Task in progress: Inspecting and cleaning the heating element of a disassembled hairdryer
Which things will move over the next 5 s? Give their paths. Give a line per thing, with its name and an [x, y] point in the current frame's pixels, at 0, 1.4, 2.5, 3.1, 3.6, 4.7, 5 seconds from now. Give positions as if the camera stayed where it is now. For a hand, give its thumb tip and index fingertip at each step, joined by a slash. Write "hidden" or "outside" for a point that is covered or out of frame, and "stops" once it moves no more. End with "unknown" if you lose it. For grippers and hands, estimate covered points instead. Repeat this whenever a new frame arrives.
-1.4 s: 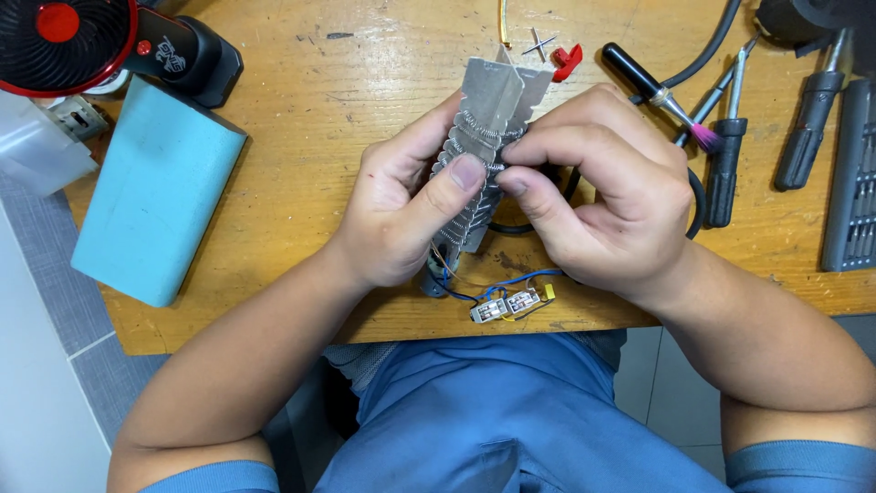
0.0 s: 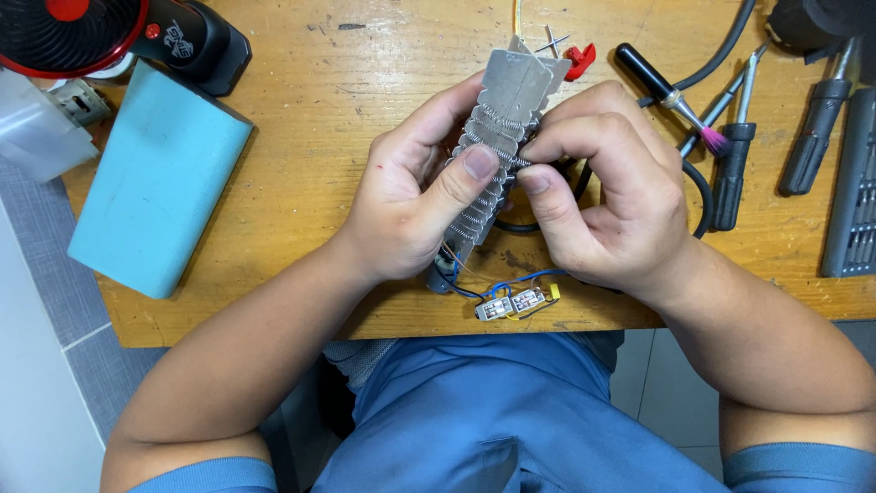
gray hairdryer heating element with wire coils: [489, 155] [479, 127] [487, 147] [499, 154] [497, 153] [505, 149] [503, 146]
left hand: [488, 159]/[494, 77] [463, 148]/[479, 58] [469, 150]/[508, 107] [501, 193]/[520, 102] [531, 218]/[508, 93] [524, 204]/[502, 91] [518, 194]/[499, 82]
right hand: [531, 167]/[533, 150] [545, 146]/[552, 122] [527, 151]/[520, 117] [533, 146]/[539, 127] [536, 145]/[539, 126] [559, 125]/[564, 113] [564, 125]/[566, 111]

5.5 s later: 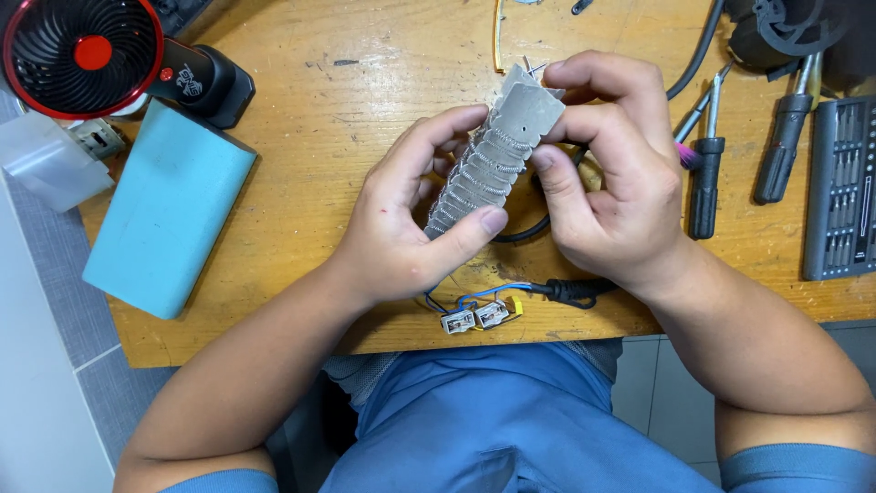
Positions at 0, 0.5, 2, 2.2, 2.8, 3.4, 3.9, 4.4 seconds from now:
gray hairdryer heating element with wire coils: [487, 167] [495, 163] [486, 170] [485, 175] [490, 175] [489, 174] [491, 179] [468, 174]
left hand: [497, 213]/[477, 113] [494, 214]/[482, 123] [485, 192]/[483, 109] [496, 202]/[485, 113] [503, 201]/[488, 116] [508, 204]/[490, 116] [511, 210]/[492, 121] [457, 175]/[485, 129]
right hand: [542, 141]/[544, 129] [555, 128]/[550, 119] [516, 152]/[522, 126] [519, 149]/[522, 136] [532, 143]/[529, 144] [538, 138]/[535, 136] [545, 129]/[551, 127] [525, 146]/[527, 121]

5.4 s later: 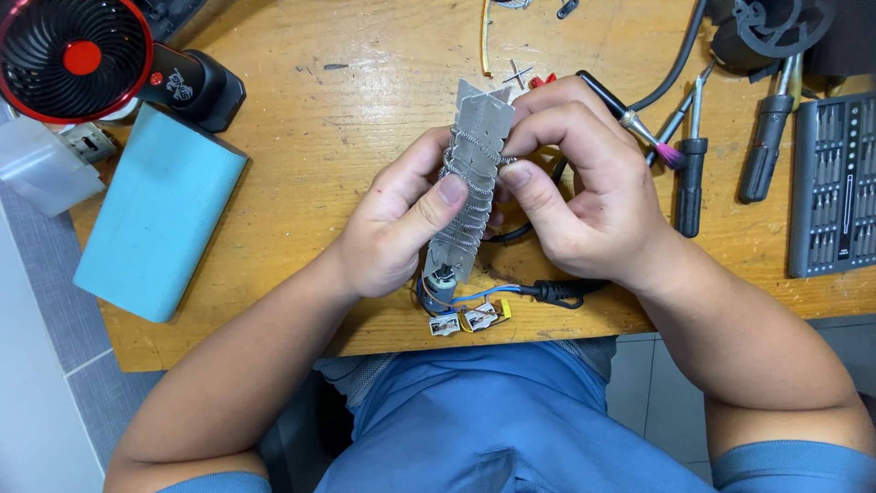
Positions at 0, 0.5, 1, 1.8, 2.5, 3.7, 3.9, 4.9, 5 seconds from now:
left hand: [461, 185]/[490, 152] [463, 190]/[494, 146] [449, 176]/[475, 119] [474, 213]/[482, 133] [455, 197]/[485, 132] [497, 230]/[480, 127] [500, 236]/[478, 125] [447, 194]/[477, 135] [445, 192]/[480, 143]
right hand: [509, 162]/[511, 153] [506, 154]/[511, 147] [520, 151]/[516, 123] [525, 159]/[529, 131] [502, 162]/[509, 143] [492, 169]/[513, 145] [491, 165]/[508, 146] [500, 161]/[505, 134] [492, 172]/[495, 151]

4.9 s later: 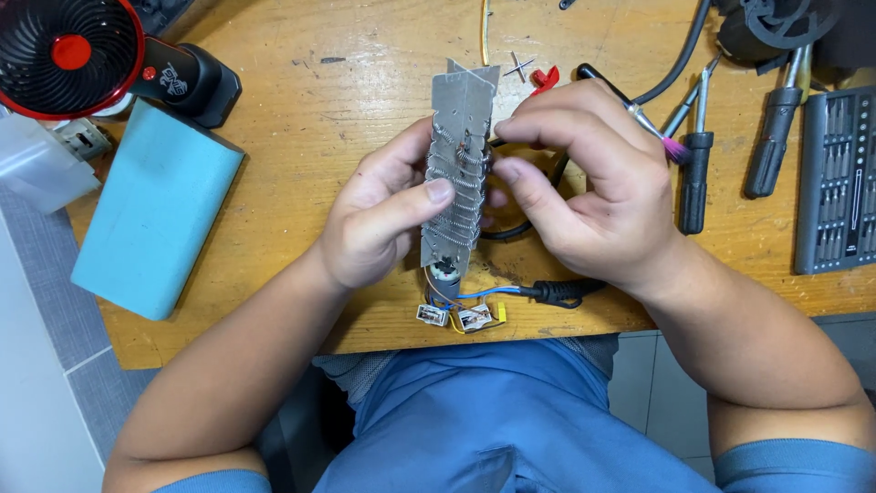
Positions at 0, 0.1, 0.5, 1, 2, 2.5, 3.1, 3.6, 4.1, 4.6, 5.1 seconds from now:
gray hairdryer heating element with wire coils: [457, 171] [457, 174] [462, 174] [472, 177] [468, 172] [466, 171] [464, 159] [459, 167] [461, 158] [476, 156] [474, 156]
left hand: [446, 190]/[478, 130] [445, 188]/[480, 138] [453, 188]/[489, 138] [460, 199]/[495, 136] [457, 190]/[489, 127] [457, 190]/[491, 120] [480, 189]/[466, 88] [451, 189]/[464, 124] [438, 167]/[473, 115] [458, 187]/[451, 129] [472, 190]/[466, 121]
right hand: [501, 157]/[506, 129] [492, 168]/[495, 146] [491, 169]/[496, 154] [519, 155]/[522, 146] [502, 165]/[503, 151] [498, 161]/[503, 150] [505, 158]/[495, 135] [515, 158]/[520, 111] [512, 166]/[500, 130] [506, 170]/[517, 91] [506, 160]/[518, 90]

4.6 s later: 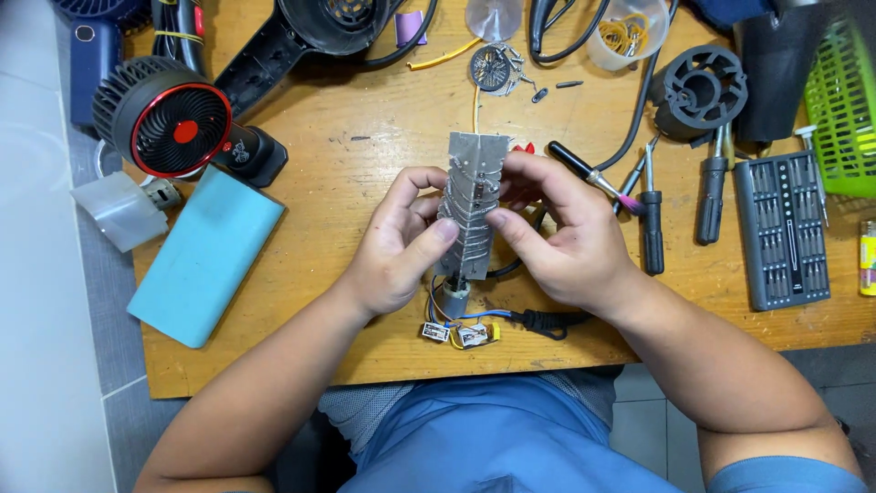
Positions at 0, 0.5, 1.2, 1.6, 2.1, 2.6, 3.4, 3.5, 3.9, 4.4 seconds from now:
left hand: [457, 230]/[452, 188] [468, 233]/[463, 181] stops
right hand: [494, 218]/[501, 160] [494, 210]/[501, 159] [517, 187]/[511, 179] [521, 185]/[514, 182] [521, 187]/[516, 185] [514, 190]/[510, 185] [511, 196]/[511, 197] [511, 197]/[510, 197] [511, 193]/[515, 187] [508, 198]/[507, 190]

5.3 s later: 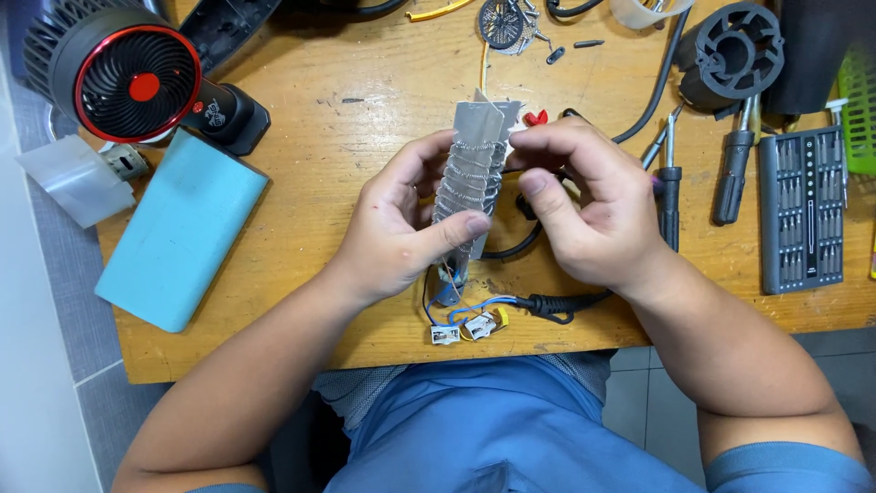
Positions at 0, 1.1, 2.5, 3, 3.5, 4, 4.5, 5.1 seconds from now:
gray hairdryer heating element with wire coils: [471, 183] [487, 196] [480, 197] [474, 181] [473, 178] [464, 173] [476, 185] [483, 182]
left hand: [484, 225]/[466, 140] [495, 238]/[483, 164] [494, 235]/[473, 164] [480, 219]/[462, 141] [468, 217]/[462, 148] [477, 218]/[471, 144] [499, 234]/[463, 175] [481, 225]/[469, 177]
right hand: [526, 174]/[519, 141] [527, 176]/[528, 167] [537, 169]/[539, 136] [521, 172]/[525, 120] [503, 196]/[509, 126] [567, 123]/[569, 92] [500, 198]/[508, 171] [504, 191]/[520, 165]

